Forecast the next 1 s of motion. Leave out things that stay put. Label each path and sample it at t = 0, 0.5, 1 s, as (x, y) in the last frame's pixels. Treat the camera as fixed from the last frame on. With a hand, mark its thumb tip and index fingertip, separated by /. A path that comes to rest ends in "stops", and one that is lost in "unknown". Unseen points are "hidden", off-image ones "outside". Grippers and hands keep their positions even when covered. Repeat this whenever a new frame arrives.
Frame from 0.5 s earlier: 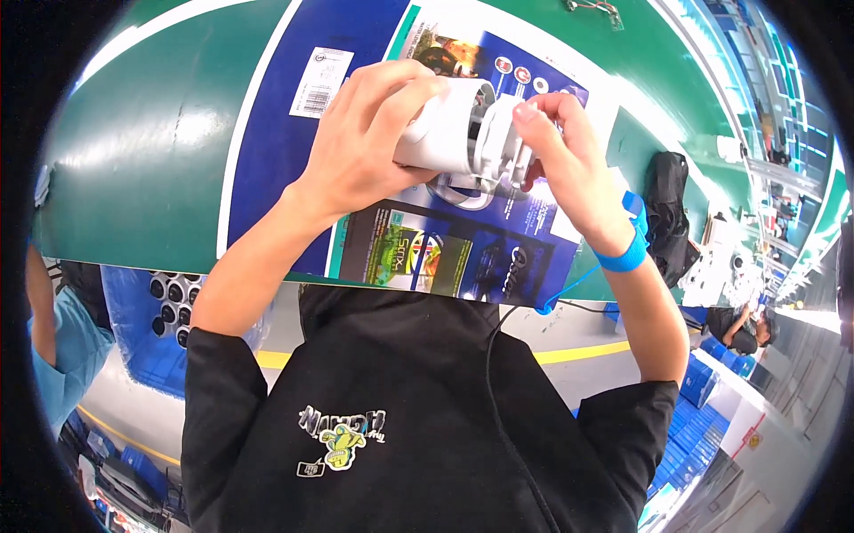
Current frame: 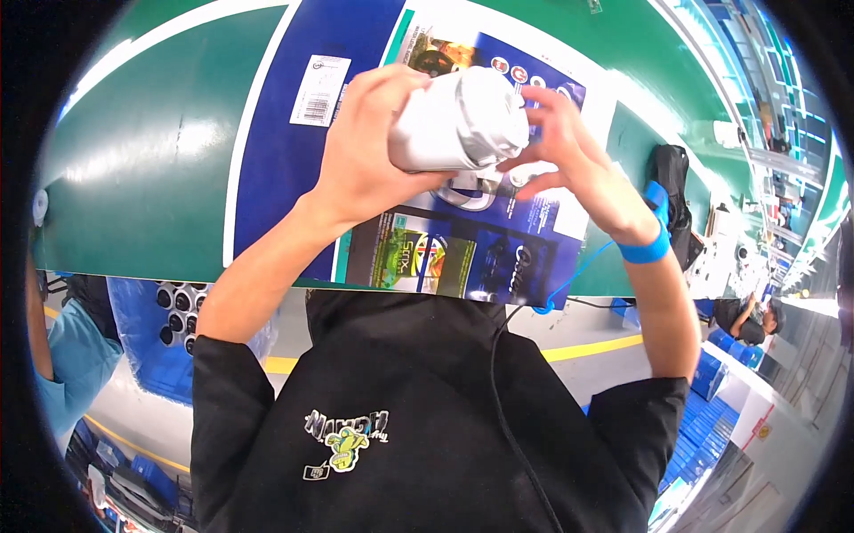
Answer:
white cylindrical camera housing: (427, 131) (444, 169) (415, 179)
white round end cap with mount: (491, 116) (447, 125) (409, 140)
left hand: (441, 168)/(434, 87) (459, 176)/(483, 87) (414, 158)/(445, 116)
right hand: (542, 112)/(520, 96) (403, 205)/(445, 105) (369, 215)/(422, 113)

